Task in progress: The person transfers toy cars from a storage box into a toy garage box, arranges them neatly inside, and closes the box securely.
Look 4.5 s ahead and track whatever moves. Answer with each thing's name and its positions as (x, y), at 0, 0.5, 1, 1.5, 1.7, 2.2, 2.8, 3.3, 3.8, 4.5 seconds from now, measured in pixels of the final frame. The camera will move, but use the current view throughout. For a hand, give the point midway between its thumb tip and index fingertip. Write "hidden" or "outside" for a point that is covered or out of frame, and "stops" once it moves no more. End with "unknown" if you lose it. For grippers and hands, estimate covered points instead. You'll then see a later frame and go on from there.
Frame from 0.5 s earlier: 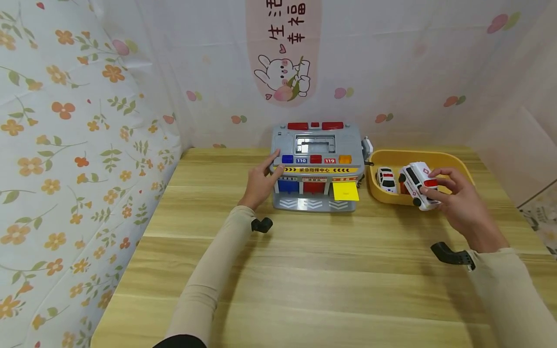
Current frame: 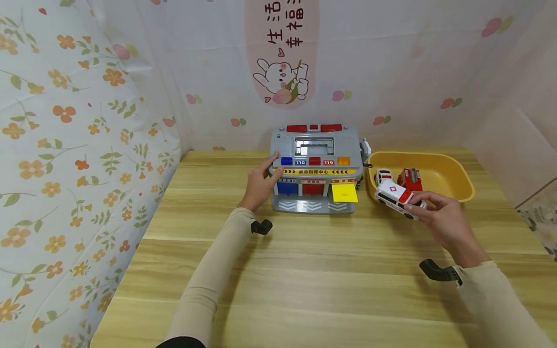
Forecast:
white toy ambulance: (398, 198) (386, 208) (366, 213) (353, 214) (350, 214) (346, 211) (344, 211) stops
right hand: (409, 203) (400, 212) (382, 216) (363, 213) (359, 213) (353, 208) (354, 213) (351, 215) (346, 220) (344, 231)

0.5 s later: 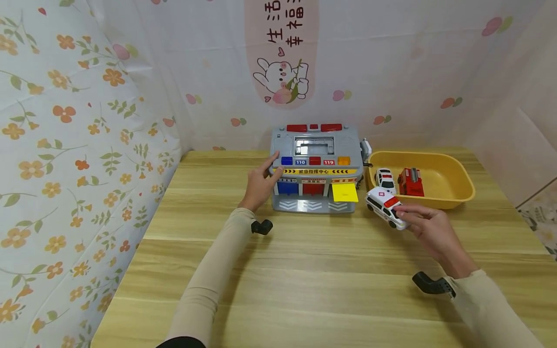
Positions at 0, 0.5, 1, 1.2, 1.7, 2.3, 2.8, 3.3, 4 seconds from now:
white toy ambulance: (386, 208) (367, 213) (354, 214) (351, 213) (346, 211) (344, 211) stops
right hand: (401, 211) (382, 216) (364, 213) (360, 213) (353, 208) (354, 213) (351, 215) (346, 220) (344, 231)

